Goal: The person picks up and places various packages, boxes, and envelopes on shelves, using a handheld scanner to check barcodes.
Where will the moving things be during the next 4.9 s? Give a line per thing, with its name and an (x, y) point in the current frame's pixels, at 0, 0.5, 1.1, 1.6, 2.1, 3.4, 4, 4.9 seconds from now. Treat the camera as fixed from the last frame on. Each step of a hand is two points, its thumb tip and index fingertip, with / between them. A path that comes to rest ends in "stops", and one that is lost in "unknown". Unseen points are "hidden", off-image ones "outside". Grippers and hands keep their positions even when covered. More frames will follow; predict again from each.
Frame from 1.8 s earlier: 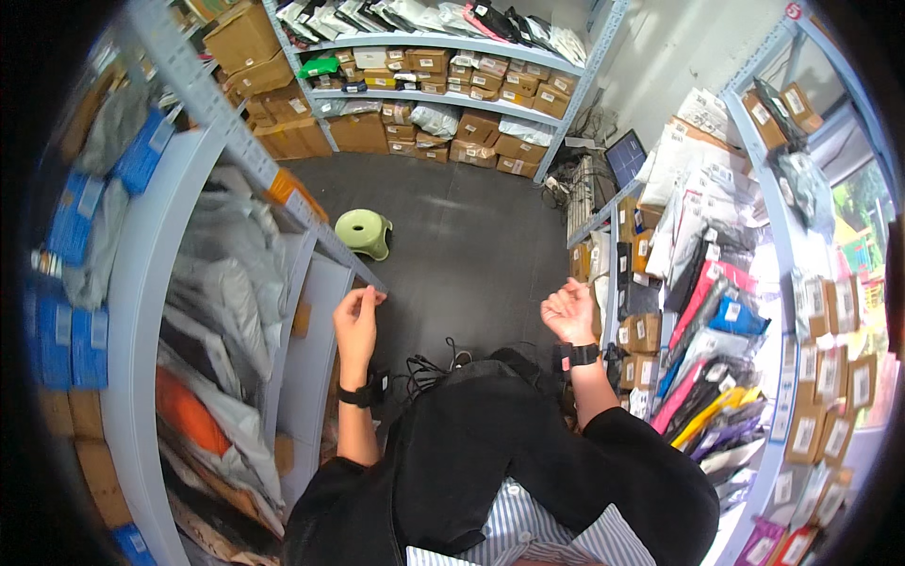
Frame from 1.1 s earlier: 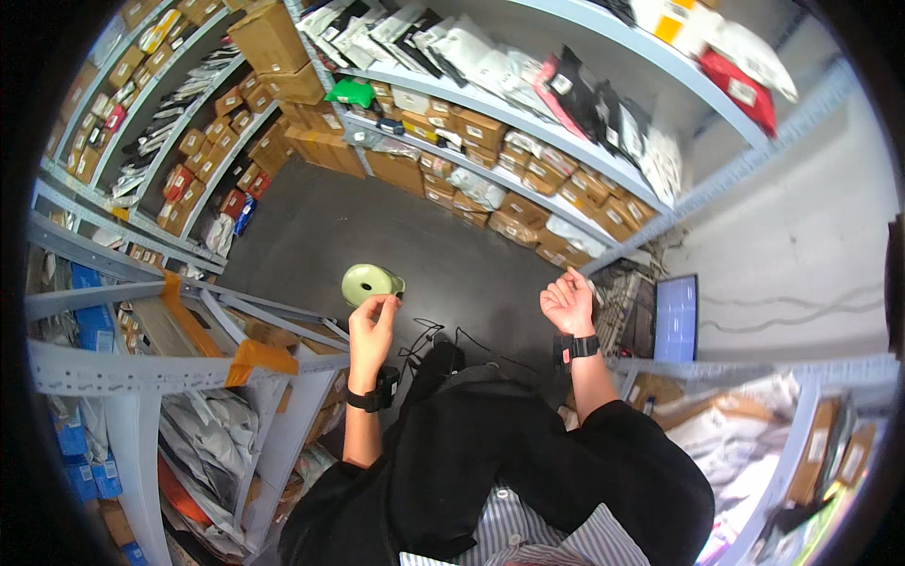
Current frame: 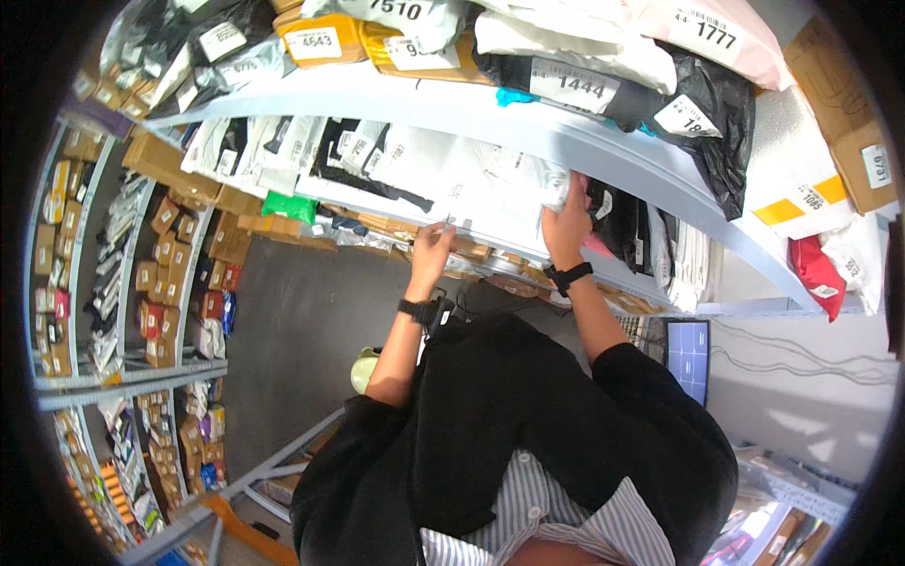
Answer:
black plastic mailer with white label: (609, 215) (609, 215) (609, 215) (543, 191) (548, 184) (575, 198) stops
pink plastic mailer: (588, 226) (590, 228) (516, 181) (507, 182) (511, 171) stops
light gray plastic mailer: (544, 181) (556, 200) (471, 175) (465, 162) stops
left hand: (453, 226)/(446, 226) (454, 191)/(458, 212) (418, 172)/(410, 189) (437, 201)/(440, 209) (489, 216)/(496, 222) (482, 563)/(480, 557) outside (425, 532)/(429, 528)
right hand: (554, 199)/(575, 169) (548, 196)/(570, 174) (458, 195)/(473, 156) (451, 208)/(469, 183) (601, 238)/(617, 236) (510, 438)/(510, 441) (517, 534)/(520, 533) (468, 403)/(474, 417)

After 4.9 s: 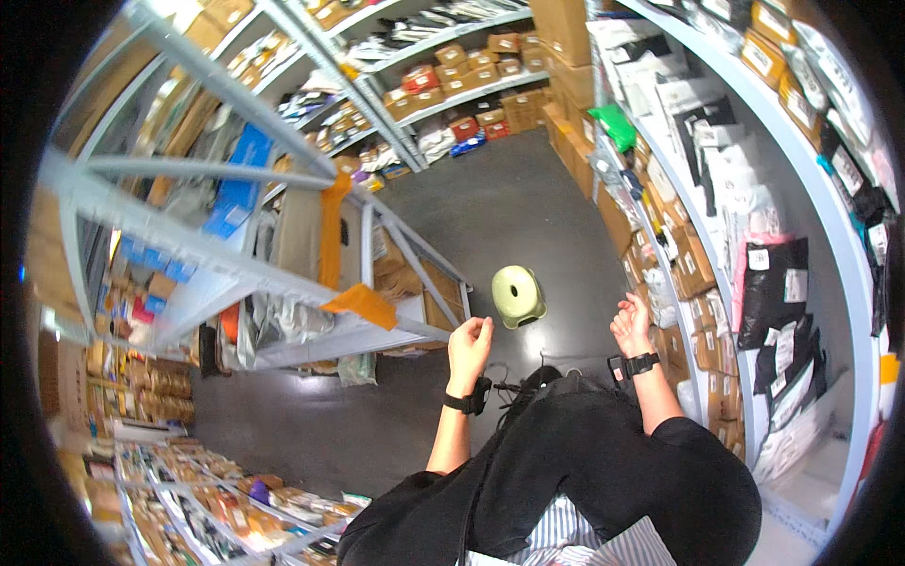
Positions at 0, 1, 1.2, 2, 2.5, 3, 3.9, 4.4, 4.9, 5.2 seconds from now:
left hand: (490, 320)/(488, 327) (473, 127)/(477, 137) (464, 129)/(465, 139) (460, 54)/(463, 60) (447, 58)/(450, 61) (432, 70)/(435, 74) (373, 111)/(377, 113) (337, 131)/(341, 133) (327, 142)/(331, 144) (326, 158)/(330, 159)
right hand: (631, 292)/(622, 306) (586, 99)/(580, 105) (594, 97)/(589, 103) (473, 23)/(475, 31) (487, 35)/(487, 41) (478, 59)/(477, 62) (463, 97)/(462, 96) (375, 107)/(377, 111) (314, 142)/(320, 144) (294, 171)/(299, 168)

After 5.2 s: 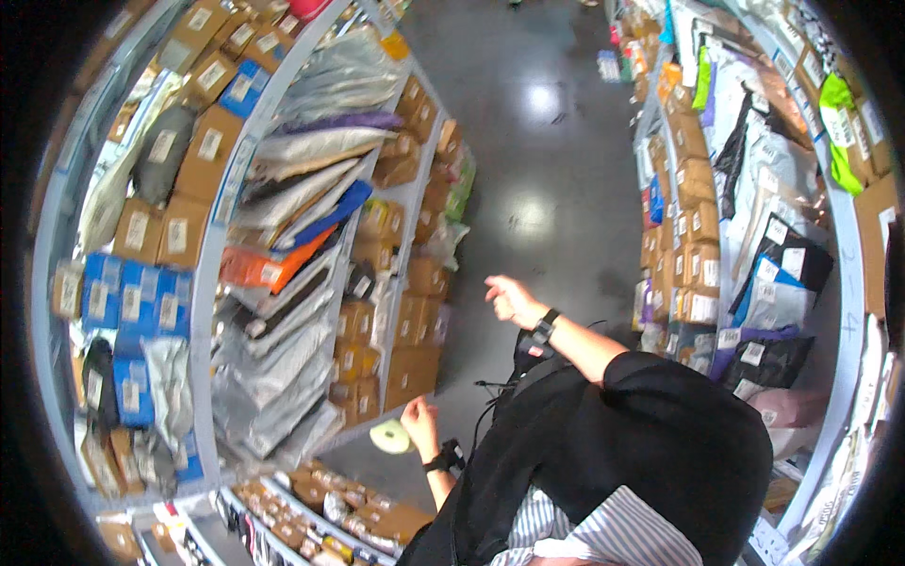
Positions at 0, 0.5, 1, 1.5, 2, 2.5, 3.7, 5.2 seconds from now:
left hand: (421, 396)/(427, 398) (408, 206)/(412, 211) (460, 88)/(462, 95) (448, 47)/(450, 55) (441, 19)/(438, 27) (396, 25)/(398, 29) (288, 87)/(293, 86) (242, 150)/(245, 150)
right hand: (492, 279)/(493, 295) (570, 120)/(569, 133) (607, 79)/(605, 84) (508, 27)/(506, 34) (492, 6)/(491, 8) (423, 6)/(424, 8) (306, 68)/(309, 69) (261, 121)/(262, 118)

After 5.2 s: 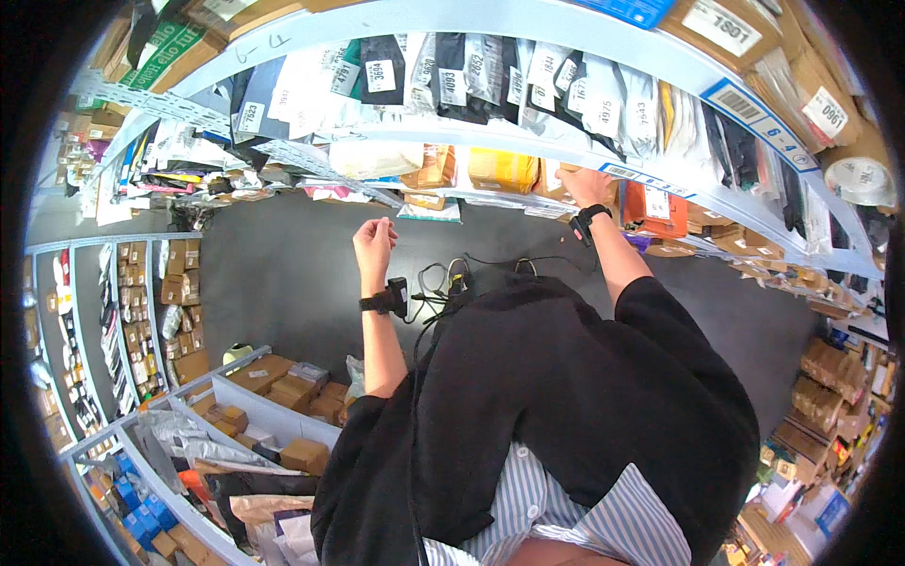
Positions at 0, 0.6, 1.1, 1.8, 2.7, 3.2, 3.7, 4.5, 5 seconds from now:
small brown cardboard box: hidden hidden (576, 150) (634, 157) (698, 177) stops
brown cardboard box with white label: (573, 177) (484, 161) (520, 140) (543, 132) (541, 131) (537, 128) (572, 136) (644, 154) (638, 154)
left hand: (385, 217)/(391, 226) (387, 188)/(391, 195) (524, 131)/(505, 120) (577, 129)/(543, 118) (569, 143)/(541, 108) (554, 135)/(529, 102) (578, 149)/(572, 106) (674, 169)/(656, 138) (674, 156)/(653, 129)
right hand: (560, 175)/(586, 159) (461, 143)/(488, 136) (566, 147)/(607, 148) (622, 145)/(652, 131) (695, 190)/(726, 185) (659, 241)/(690, 259) (661, 258)/(671, 258) (695, 242)/(694, 234) (694, 246)/(692, 240)

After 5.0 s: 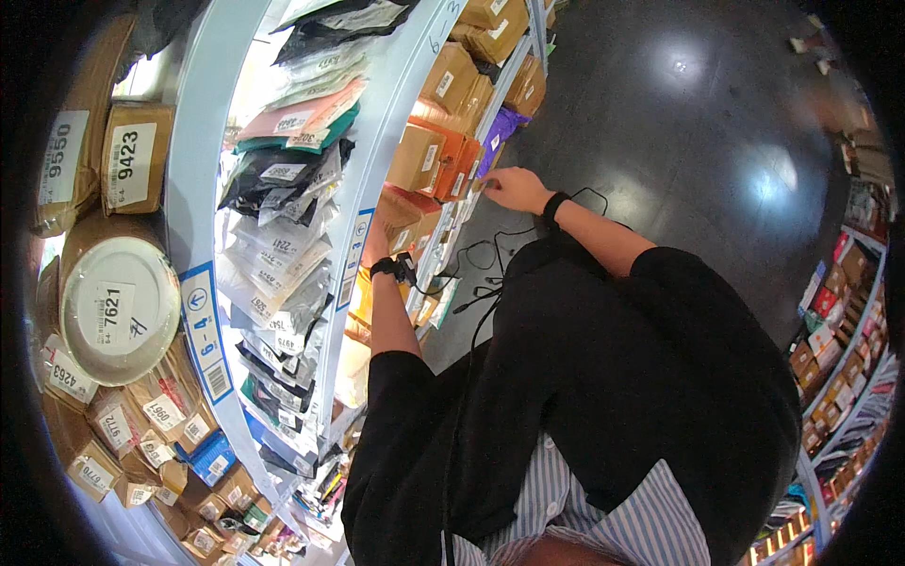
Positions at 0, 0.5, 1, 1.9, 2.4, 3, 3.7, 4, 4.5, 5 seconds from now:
brown cardboard box with white label: (394, 214) (391, 228) (391, 228) (389, 233) (392, 231) (403, 212) (403, 212) (403, 212) (410, 234) (418, 237)
left hand: (379, 212)/(357, 224) (457, 195)/(425, 196) (427, 168)/(418, 168) (381, 263)/(376, 264) (382, 247)/(382, 250) (398, 236)/(386, 238) (390, 260)/(388, 250) (369, 318)/(375, 306) (445, 418)/(448, 412) (535, 433)/(540, 427)
right hand: (489, 193)/(487, 183) (487, 133)/(484, 150) (467, 138)/(445, 154) (424, 240)/(432, 214) (422, 234)/(427, 208) (464, 219)/(469, 209) (493, 237)/(496, 226) (448, 268)/(451, 247) (409, 269)/(401, 224) (401, 276)/(396, 240)

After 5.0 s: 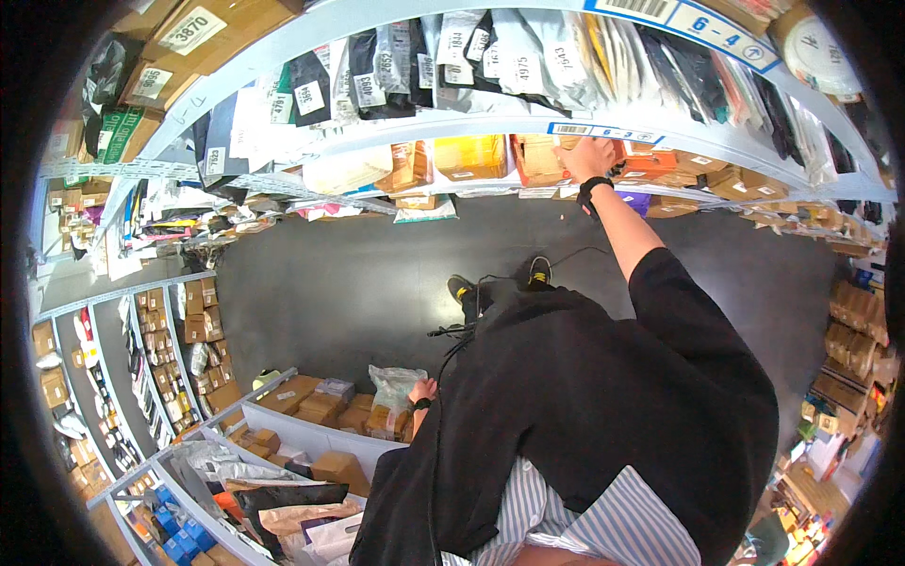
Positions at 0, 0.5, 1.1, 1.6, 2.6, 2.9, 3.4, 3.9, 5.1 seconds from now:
left hand: (415, 376)/(423, 375) (361, 345)/(366, 343) (385, 321)/(390, 319) (425, 346)/(428, 344) (266, 386)/(273, 382) (238, 395)/(244, 390) (209, 396)/(212, 392) (177, 394)/(179, 392) (176, 438)/(175, 434)
right hand: (558, 147)/(595, 131) (554, 143)/(590, 134) (431, 179)/(435, 158) (456, 181)/(460, 156) (297, 258)/(304, 256) (243, 307)/(249, 308) (187, 317)/(194, 320) (151, 333)/(157, 340) (169, 400)/(169, 394)

